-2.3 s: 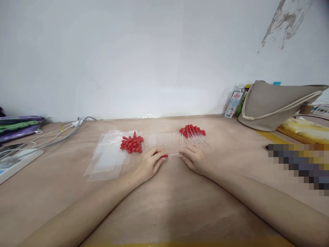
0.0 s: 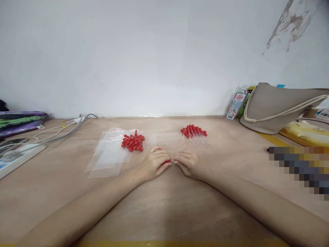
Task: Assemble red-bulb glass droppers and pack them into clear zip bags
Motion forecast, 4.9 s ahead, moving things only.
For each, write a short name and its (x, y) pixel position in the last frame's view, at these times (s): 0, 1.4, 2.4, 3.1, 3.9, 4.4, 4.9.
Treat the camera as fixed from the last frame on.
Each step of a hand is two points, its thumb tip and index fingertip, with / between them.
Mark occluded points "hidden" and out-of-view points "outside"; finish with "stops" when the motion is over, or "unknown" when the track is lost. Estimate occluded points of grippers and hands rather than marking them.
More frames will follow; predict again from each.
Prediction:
red rubber bulb: (136, 133) (136, 133) hidden (166, 152) (168, 157) (167, 158) (168, 160)
clear glass dropper tube: hidden hidden (180, 144) (175, 154) (175, 156) (174, 157) (174, 160)
left hand: (171, 163)/(172, 162) (166, 161)/(169, 154) unknown
right hand: (176, 162)/(173, 163) (182, 136)/(184, 136) (186, 150)/(183, 145) (180, 156)/(179, 157) (179, 156)/(179, 158) (178, 158)/(175, 157) (176, 160)/(175, 162)

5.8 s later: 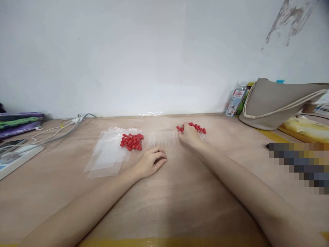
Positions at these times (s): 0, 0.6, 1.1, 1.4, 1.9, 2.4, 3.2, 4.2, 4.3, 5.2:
red rubber bulb: hidden hidden hidden hidden hidden (138, 124) (162, 156) (166, 163) stops
clear glass dropper tube: hidden hidden hidden (179, 139) (177, 151) (177, 150) (176, 155) (174, 160) (173, 160) (171, 161)
left hand: (166, 160)/(168, 161) (166, 160)/(168, 160) (166, 157)/(165, 157) (142, 133)/(141, 132) (139, 136)/(137, 136) (137, 125)/(138, 120) (164, 158)/(160, 157) (167, 164)/(170, 165) stops
right hand: (181, 132)/(182, 129) (176, 134)/(178, 135) (175, 134)/(176, 134) (180, 140)/(182, 141) (183, 155)/(180, 152) (183, 154)/(178, 150) (182, 156)/(181, 156) (179, 159)/(176, 161) (180, 158)/(177, 160) (173, 160)/(175, 164)

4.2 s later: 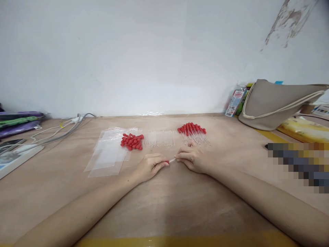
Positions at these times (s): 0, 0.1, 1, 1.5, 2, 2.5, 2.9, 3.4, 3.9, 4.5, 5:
red rubber bulb: (167, 162) (166, 161) (164, 162) (178, 133) (176, 129) stops
clear glass dropper tube: (174, 160) (173, 159) (171, 161) (185, 139) hidden hidden hidden hidden hidden hidden hidden
red rubber bulb: hidden hidden hidden hidden hidden hidden hidden hidden (124, 133) (157, 150) (165, 153)
clear glass dropper tube: hidden hidden hidden hidden hidden hidden hidden (184, 144) (184, 145) (179, 149) (176, 153)
left hand: (167, 163)/(170, 164) (168, 163)/(170, 163) (167, 164)/(169, 163) (164, 159)/(167, 151) (164, 159)/(165, 157) (164, 159)/(165, 157) (164, 159)/(165, 157) (129, 131)/(128, 131) (125, 132)/(122, 134) (161, 152)/(158, 148) (166, 155)/(170, 154)
right hand: (179, 158)/(177, 160) (180, 158)/(177, 160) (173, 160)/(175, 163) (184, 139)/(187, 145) (178, 132)/(181, 135) (175, 135)/(176, 136) (175, 134)/(176, 137) (189, 150)/(187, 147) (188, 149)/(185, 145) (184, 151)/(182, 151) (181, 156)/(178, 156)

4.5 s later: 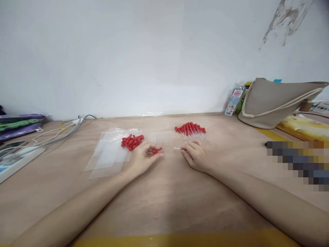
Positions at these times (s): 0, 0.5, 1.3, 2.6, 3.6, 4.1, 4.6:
red rubber bulb: (157, 150) (165, 153) (167, 160) (177, 130) hidden hidden hidden
clear glass dropper tube: (179, 149) (176, 153) (174, 159) (181, 137) hidden hidden hidden
left hand: (161, 152)/(158, 148) (167, 155)/(170, 154) (170, 162)/(172, 161) (167, 161)/(169, 159) (167, 161)/(169, 160) (136, 134)/(135, 135) (129, 135)/(128, 138)
right hand: (184, 151)/(182, 151) (181, 156)/(178, 156) (179, 159)/(177, 161) (180, 132)/(183, 133) (171, 136)/(172, 135) (190, 149)/(191, 150) (191, 149)/(188, 146)

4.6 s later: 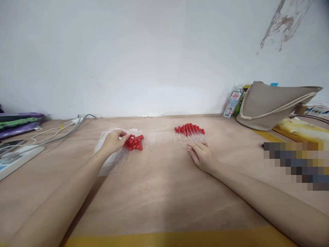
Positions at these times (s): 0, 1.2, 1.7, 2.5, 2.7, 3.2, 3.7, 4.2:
red rubber bulb: (126, 137) (168, 155) (167, 157) (166, 160) (165, 159) (181, 125) (181, 127) hidden
clear glass dropper tube: (185, 145) (177, 156) (176, 158) (174, 160) (173, 159) (185, 132) hidden hidden
left hand: (129, 135)/(128, 138) (169, 157)/(172, 157) (170, 159)/(171, 157) (171, 162)/(171, 160) (170, 162)/(171, 159) (165, 161)/(167, 157) stops
right hand: (190, 150)/(187, 147) (183, 158)/(180, 158) (181, 160)/(178, 160) (176, 159)/(176, 163) (174, 159)/(175, 162) (185, 132)/(183, 133) (180, 130)/(181, 133) (175, 137)/(176, 137)

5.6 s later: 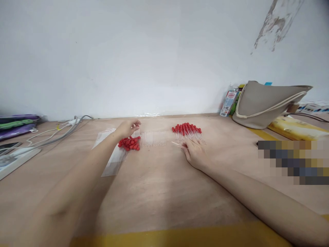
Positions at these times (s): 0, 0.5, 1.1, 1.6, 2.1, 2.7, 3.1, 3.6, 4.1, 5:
red rubber bulb: (137, 125) (158, 153) (160, 154) (161, 158) (161, 161) (159, 159) (162, 143) (172, 130) stops
clear glass dropper tube: (178, 145) (170, 151) (169, 154) (169, 157) (169, 160) (169, 159) (171, 147) hidden hidden hidden
left hand: (139, 128)/(141, 127) (162, 156)/(156, 155) (162, 155)/(164, 156) (164, 159)/(165, 160) (165, 162)/(165, 161) (163, 160)/(164, 160) (160, 159)/(157, 144) (158, 159)/(159, 153) (158, 159)/(158, 155) (142, 134)/(143, 132)
right hand: (183, 147)/(183, 147) (178, 153)/(174, 152) (174, 156)/(173, 157) (174, 156)/(173, 158) (171, 158)/(174, 163) (171, 160)/(173, 162) (172, 147)/(173, 151) (173, 133)/(175, 136) (166, 137)/(168, 138) (184, 149)/(183, 147)

